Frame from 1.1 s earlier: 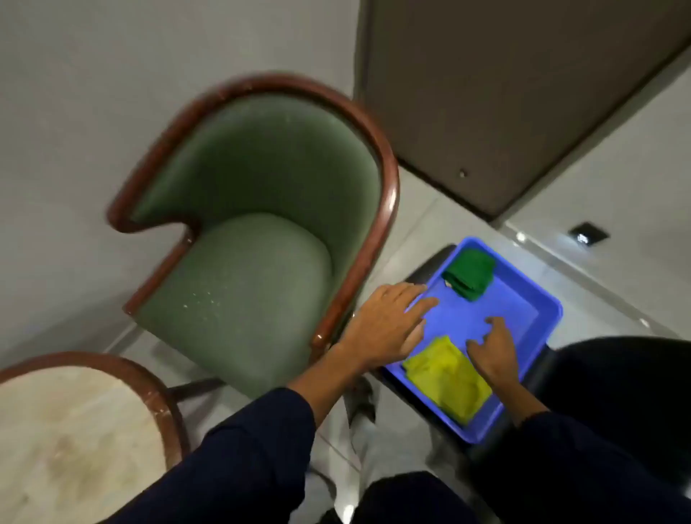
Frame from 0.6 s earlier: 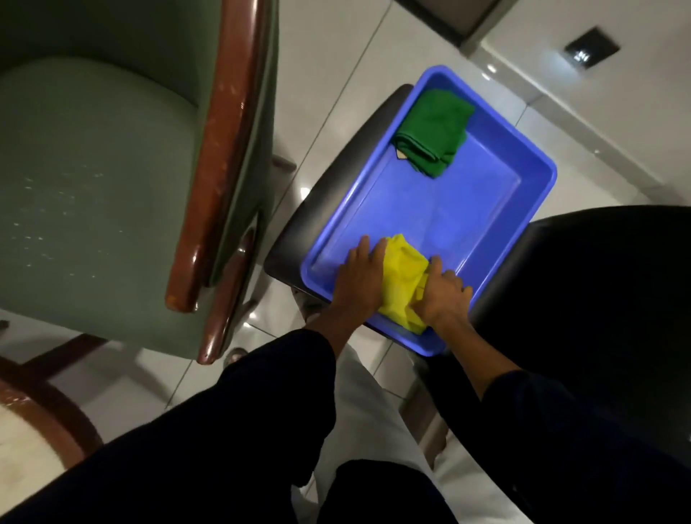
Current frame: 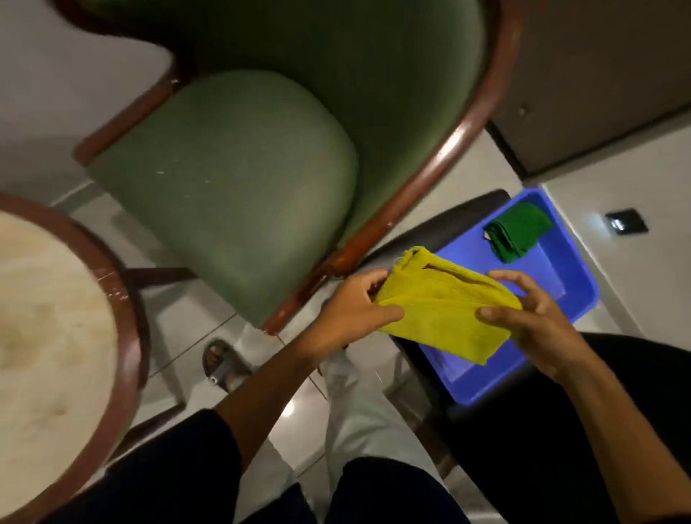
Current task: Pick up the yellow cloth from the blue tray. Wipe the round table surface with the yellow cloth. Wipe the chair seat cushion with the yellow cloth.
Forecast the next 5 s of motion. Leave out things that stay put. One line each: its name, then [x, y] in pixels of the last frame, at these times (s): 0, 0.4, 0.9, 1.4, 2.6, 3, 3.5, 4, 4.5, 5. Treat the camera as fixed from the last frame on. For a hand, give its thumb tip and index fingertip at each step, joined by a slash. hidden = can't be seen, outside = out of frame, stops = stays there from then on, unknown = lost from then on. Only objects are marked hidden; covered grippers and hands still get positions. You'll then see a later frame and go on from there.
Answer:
yellow cloth: [447, 306] [86, 339] [67, 330] outside [170, 206] [285, 148] [173, 214] [239, 119] [179, 236] [220, 198]
left hand: [403, 312]/[400, 285] [108, 357]/[57, 330] [5, 316]/outside outside [118, 224]/[109, 205] [117, 229]/[107, 218] [106, 223]/[66, 197] [98, 222]/[41, 201] [83, 215]/[48, 202] [87, 215]/[46, 200]
right hand: [484, 318]/[484, 276] [164, 316]/[161, 265] [79, 324]/[136, 297] outside [224, 185]/[224, 181] [294, 145]/[324, 133] [175, 240]/[166, 211] [245, 122]/[264, 101] [187, 269]/[174, 251] [224, 222]/[234, 191]

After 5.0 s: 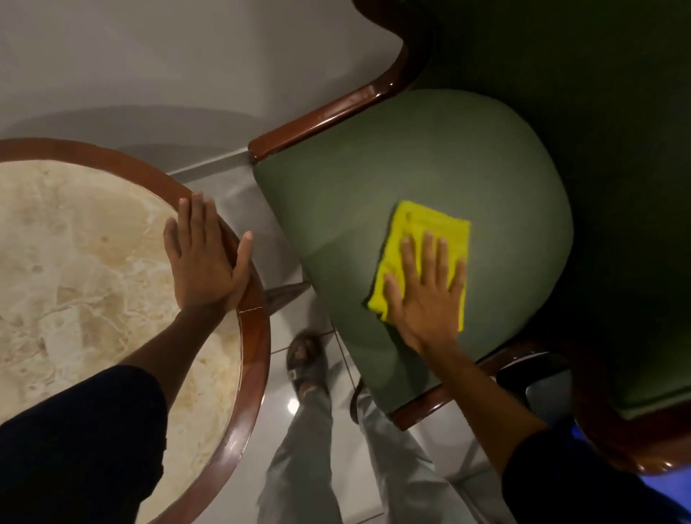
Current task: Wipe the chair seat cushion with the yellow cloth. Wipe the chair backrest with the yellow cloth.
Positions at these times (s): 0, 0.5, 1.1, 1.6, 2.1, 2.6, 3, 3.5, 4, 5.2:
yellow cloth: [423, 265] [407, 272] [671, 286] outside outside outside outside outside outside outside
left hand: [243, 231]/[203, 198] [248, 235]/[210, 203] [574, 260]/[549, 247] outside outside outside outside outside outside outside
right hand: [391, 278]/[411, 242] [413, 303]/[425, 317] outside outside outside outside outside outside outside outside

